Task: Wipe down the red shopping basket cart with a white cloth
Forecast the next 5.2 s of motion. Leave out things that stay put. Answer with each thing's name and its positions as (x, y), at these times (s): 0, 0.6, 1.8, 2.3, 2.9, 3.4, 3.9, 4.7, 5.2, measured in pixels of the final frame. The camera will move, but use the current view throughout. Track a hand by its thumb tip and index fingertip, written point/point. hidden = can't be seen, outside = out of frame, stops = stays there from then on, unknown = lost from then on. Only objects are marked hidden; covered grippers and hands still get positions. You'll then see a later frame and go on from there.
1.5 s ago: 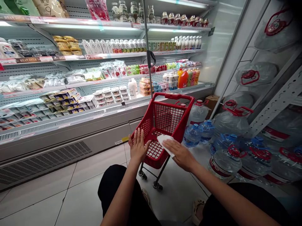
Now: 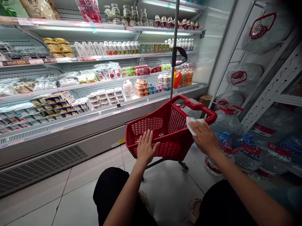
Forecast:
white cloth: (193, 125) (207, 120) (210, 124) (200, 124) (195, 121) (184, 125) (172, 138) (161, 141) (172, 135)
left hand: (159, 143)/(153, 131) (164, 143)/(161, 131) (175, 145)/(172, 131) (170, 147)/(168, 133) (159, 148)/(155, 135) (161, 151)/(156, 137) (165, 163)/(159, 142) (158, 150)/(152, 137) (152, 155)/(150, 136)
right hand: (193, 134)/(188, 122) (210, 132)/(204, 119) (215, 138)/(210, 124) (201, 135)/(197, 122) (195, 132)/(191, 121) (186, 134)/(180, 124) (178, 148)/(171, 138) (164, 152)/(157, 142) (175, 143)/(168, 134)

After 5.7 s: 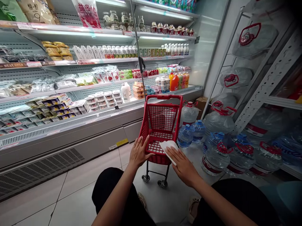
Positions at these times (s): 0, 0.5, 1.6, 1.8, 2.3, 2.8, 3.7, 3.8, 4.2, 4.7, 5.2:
red shopping basket cart: (161, 130) (160, 129) (165, 129) (166, 129) (170, 130) (170, 131) (166, 132) (168, 133) stops
white cloth: (168, 149) (161, 151) (192, 145) (182, 148) (188, 148) (201, 141) (169, 136) (163, 135) (172, 137) (170, 138) (174, 139)
left hand: (154, 153)/(149, 136) (156, 157)/(157, 141) (167, 149)/(166, 135) (172, 149)/(170, 135) (177, 151)/(178, 137) (150, 131)/(151, 121) (153, 138)/(156, 127) (154, 137)/(157, 127) (152, 140)/(157, 127) stops
right hand: (173, 162)/(165, 150) (163, 163)/(156, 150) (193, 153)/(189, 141) (184, 156)/(182, 142) (193, 157)/(188, 144) (201, 150)/(201, 138) (171, 144)/(168, 131) (166, 142)/(163, 130) (173, 142)/(170, 131) (171, 144)/(168, 132) (178, 145)/(173, 134)

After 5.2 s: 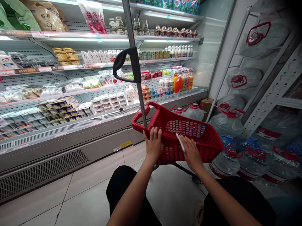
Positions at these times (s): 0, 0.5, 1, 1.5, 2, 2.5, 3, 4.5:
red shopping basket cart: (176, 136) (174, 134) (173, 133) (171, 132) (168, 132) (168, 130) (168, 131) (167, 134)
white cloth: (181, 143) (195, 144) (188, 143) (185, 143) (200, 148) (197, 145) (192, 145) (192, 153)
left hand: (159, 142)/(162, 130) (159, 142)/(161, 129) (160, 144)/(166, 131) (161, 143)/(164, 130) (160, 143)/(162, 129) (169, 148)/(175, 135) (171, 151)/(176, 137) (171, 153)/(167, 141)
right hand: (185, 148)/(180, 137) (198, 152)/(193, 139) (195, 152)/(188, 138) (189, 149)/(183, 136) (202, 155)/(196, 142) (200, 158)/(192, 143) (195, 152)/(188, 139) (193, 158)/(184, 150)

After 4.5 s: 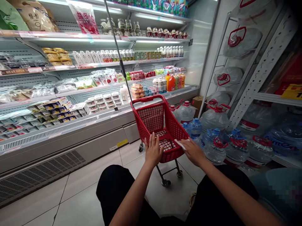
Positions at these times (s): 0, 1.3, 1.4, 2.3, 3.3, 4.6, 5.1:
red shopping basket cart: (159, 129) (160, 131) (159, 131) (161, 130) hidden (164, 134) (166, 130)
white cloth: (181, 144) (165, 159) (165, 150) (158, 142) (177, 129) (172, 132) (172, 130)
left hand: (163, 146)/(159, 135) (159, 147)/(155, 135) (158, 147)/(153, 135) (154, 145)/(148, 133) unknown
right hand: (182, 149)/(175, 142) (169, 163)/(157, 156) (169, 155)/(159, 150) (162, 151)/(154, 142) (178, 137)/(173, 127) (176, 143)/(169, 133) (174, 139)/(168, 130)

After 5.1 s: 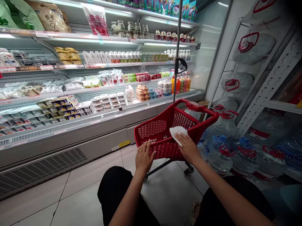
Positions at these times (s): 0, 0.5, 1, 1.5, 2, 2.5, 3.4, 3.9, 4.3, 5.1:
white cloth: (178, 134) (184, 131) (166, 146) (177, 140) (170, 161) (181, 142) (195, 149) (190, 151) (181, 142) (157, 133)
left hand: (155, 151)/(150, 140) (148, 150)/(148, 140) (158, 161)/(156, 147) (157, 164)/(154, 143) (167, 164)/(162, 145) (161, 155)/(161, 140) (169, 154)/(170, 139) (167, 144)/(167, 131) (170, 145)/(169, 132) (154, 137)/(150, 124)
right hand: (180, 144)/(175, 133) (186, 140)/(180, 131) (168, 153)/(161, 144) (179, 145)/(172, 137) (174, 169)/(164, 158) (182, 152)/(177, 142) (194, 159)/(191, 146) (193, 160)/(190, 146) (181, 148)/(179, 136) (159, 138)/(155, 127)

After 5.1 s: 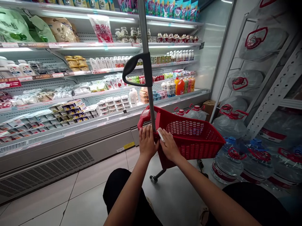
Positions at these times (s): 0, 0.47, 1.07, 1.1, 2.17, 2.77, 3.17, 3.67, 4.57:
red shopping basket cart: (179, 136) (181, 137) (180, 136) (180, 136) (176, 134) (172, 137) (175, 138) stops
white cloth: (161, 135) (171, 136) (188, 139) (187, 139) (194, 143) (170, 143) (171, 142) (172, 140) (168, 139)
left hand: (157, 138)/(153, 125) (162, 139)/(155, 126) (162, 140)/(159, 126) (163, 140)/(161, 127) (156, 170)/(164, 168) unknown
right hand: (162, 140)/(159, 129) (172, 140)/(167, 130) (188, 144)/(184, 133) (188, 144)/(184, 133) (194, 147)/(191, 137) (173, 151)/(168, 138) unknown

